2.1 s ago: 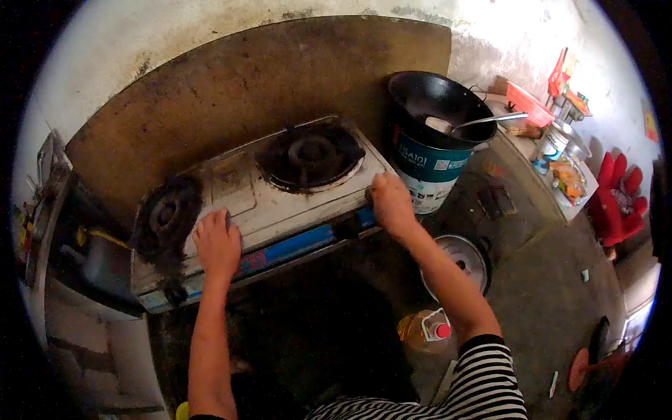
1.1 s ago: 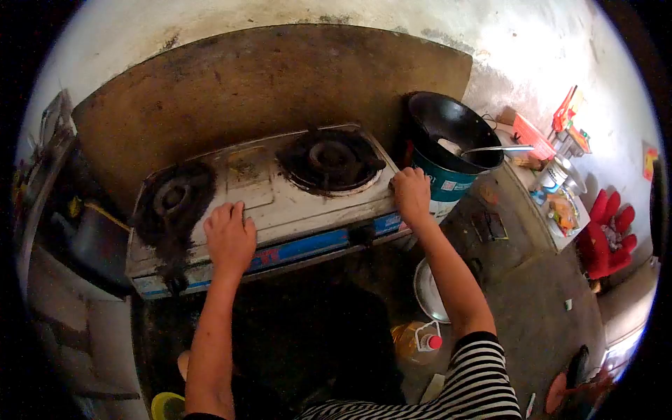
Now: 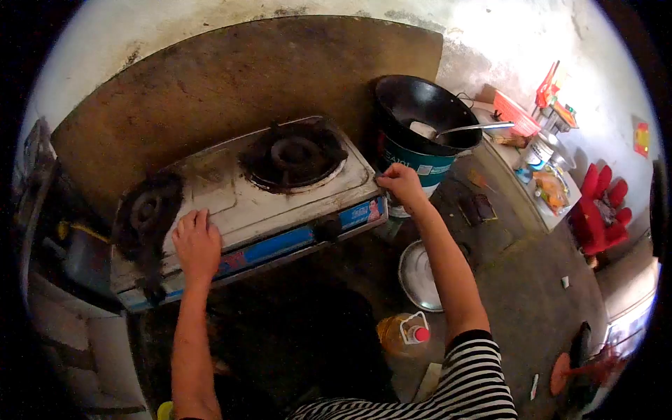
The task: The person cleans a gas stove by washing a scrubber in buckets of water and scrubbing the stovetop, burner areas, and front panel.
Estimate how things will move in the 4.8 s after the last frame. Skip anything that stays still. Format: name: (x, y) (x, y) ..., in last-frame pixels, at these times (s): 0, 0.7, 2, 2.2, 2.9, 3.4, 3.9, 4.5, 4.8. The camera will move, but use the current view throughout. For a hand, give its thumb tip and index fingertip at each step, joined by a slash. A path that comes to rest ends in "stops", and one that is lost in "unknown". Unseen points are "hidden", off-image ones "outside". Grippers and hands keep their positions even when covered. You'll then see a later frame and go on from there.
steel wool scrubber: (380, 180) (368, 163) (370, 183) (367, 170) (389, 168) (360, 187) (336, 194) (364, 178) (343, 185)
right hand: (379, 181)/(385, 181) (368, 166)/(371, 160) (369, 176)/(370, 176) (367, 170)/(368, 169) (383, 167)/(383, 159) (362, 183)/(360, 183) (338, 192)/(337, 187) (361, 176)/(361, 175) (342, 184)/(339, 179)

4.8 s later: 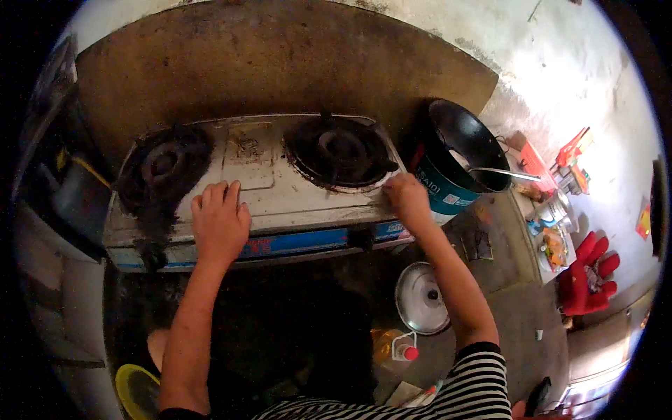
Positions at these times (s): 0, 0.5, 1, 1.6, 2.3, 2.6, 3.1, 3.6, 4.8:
steel wool scrubber: (386, 195) (368, 195) (356, 198) (407, 199) (414, 250) (405, 245) (415, 254) (412, 242) (352, 259)
right hand: (386, 194)/(384, 188) (369, 192)/(368, 189) (360, 194)/(362, 191) (409, 194)/(411, 192) (410, 245)/(415, 243) (403, 241)/(407, 241) (409, 247)/(412, 246) (411, 238)/(414, 237) (345, 258)/(350, 257)

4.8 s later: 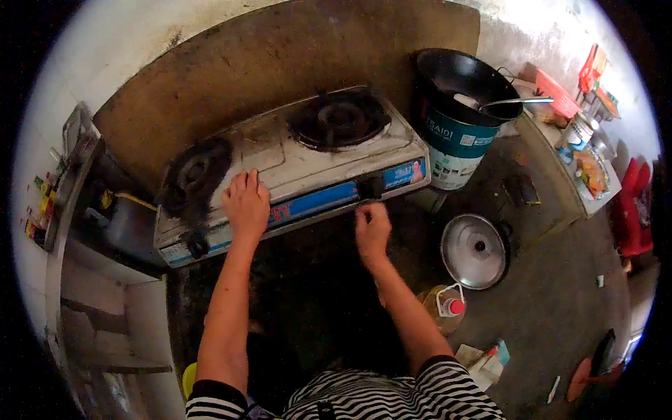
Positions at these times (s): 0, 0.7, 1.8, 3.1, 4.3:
steel wool scrubber: (366, 211) (387, 220) (391, 201) (387, 181) (201, 365)
left hand: (260, 186)/(251, 171) (259, 188)/(252, 171) (260, 191)/(254, 173) (261, 191)/(255, 173) (191, 363)/(194, 344)
right hand: (360, 212)/(364, 209) (389, 214)/(389, 211) (396, 198)/(394, 192) (389, 180)/(389, 174) (191, 362)/(175, 350)

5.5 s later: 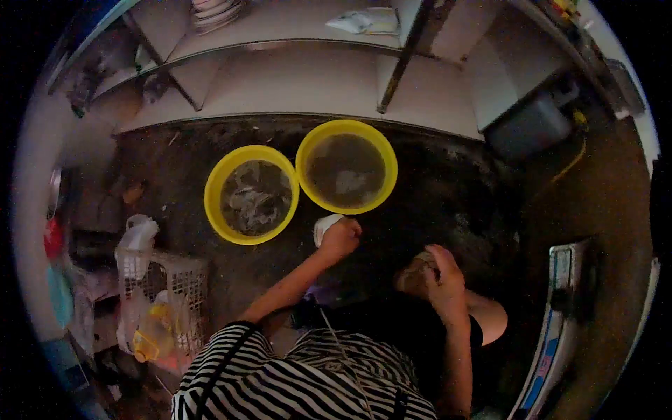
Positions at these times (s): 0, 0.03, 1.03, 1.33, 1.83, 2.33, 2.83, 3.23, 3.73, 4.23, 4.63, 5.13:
steel wool scrubber: (356, 235) (361, 233) hidden hidden (268, 210) (285, 233) (302, 254) (302, 249) stops
white pump soap bottle: (328, 229) (333, 228) (442, 209) (436, 209) stops
yellow plastic basin: (251, 195) (251, 195) (251, 195) (251, 195) (253, 195) (262, 218) (277, 240) stops
gray cleaning rag: (253, 208) (253, 208) (253, 208) (253, 208) (253, 208) (261, 231) (274, 255) (275, 250) stops
left hand: (355, 239)/(357, 231) (362, 237)/(364, 229) (428, 224)/(439, 204) (311, 222)/(306, 211) (280, 243)/(275, 232) (295, 257)/(289, 256) (312, 280)/(310, 273) (357, 264)/(355, 261) (295, 308)/(295, 301) (276, 334)/(275, 324) (292, 287)/(291, 272) (304, 256)/(287, 235)
right hand: (431, 270)/(432, 248) (432, 270)/(434, 249) (486, 291)/(492, 273) (478, 296)/(483, 279) (467, 288)/(469, 272) (464, 284)/(466, 268) (440, 269)/(436, 251) (444, 285)/(444, 267) (454, 324)/(462, 307) (442, 331)/(449, 313) (429, 300)/(431, 282) (414, 286)/(413, 269)

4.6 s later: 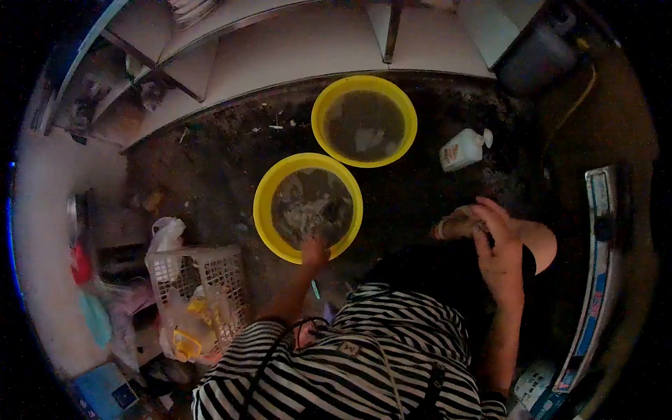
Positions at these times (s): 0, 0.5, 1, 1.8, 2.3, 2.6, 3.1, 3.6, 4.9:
steel wool scrubber: (333, 212) (330, 208) (316, 208) (219, 213) (178, 206) (250, 218) (278, 218) (283, 198) (262, 209)
gray cleaning rag: (307, 218) (307, 219) (320, 224) (280, 240) (254, 244) (289, 223) (301, 238) (310, 226) (307, 236)
left hand: (329, 254)/(325, 239) (336, 219)/(315, 201) (315, 214)/(316, 214) (223, 249)/(240, 215) (192, 251)/(201, 211) (256, 239)/(259, 230) (281, 233)/(293, 225) (288, 213)/(304, 205) (263, 217)/(280, 208)
right hand: (479, 230)/(478, 208) (459, 220)/(455, 201) (426, 204)/(422, 185) (313, 240)/(304, 214) (312, 240)/(302, 226) (304, 221)/(299, 212) (299, 241)/(295, 235) (313, 197)/(313, 187) (310, 232)/(302, 201)

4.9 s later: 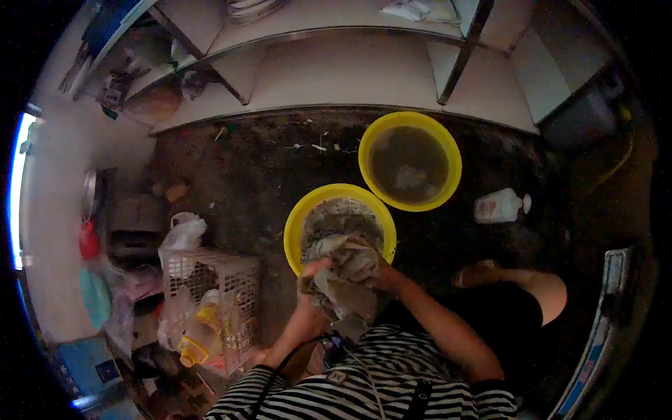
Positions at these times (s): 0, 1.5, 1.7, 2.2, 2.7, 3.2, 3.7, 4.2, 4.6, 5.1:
steel wool scrubber: (314, 255) (337, 253) (330, 256) (332, 257) (336, 253) (329, 243) (310, 244) (306, 249) (324, 278) (328, 266)
gray cleaning rag: (345, 277) (357, 253) (355, 259) (361, 267) (359, 274) (350, 268) (341, 266) (351, 273) (364, 285) (349, 281)
left hand: (313, 262)/(331, 255) (355, 253)/(348, 241) (340, 263)/(346, 245) (343, 279)/(350, 237) (358, 261)/(345, 238) (348, 252)/(335, 233) (337, 248)/(341, 234) (326, 258)/(335, 234) (355, 280)/(346, 266) (353, 272)/(341, 255)
right hand: (350, 276)/(347, 243) (349, 282)/(348, 244) (350, 287)/(342, 249) (351, 291)/(343, 270) (346, 294)/(339, 251) (340, 286)/(351, 247) (345, 272)/(346, 231) (369, 247)/(345, 250) (344, 297)/(335, 282) (331, 289)/(333, 245)

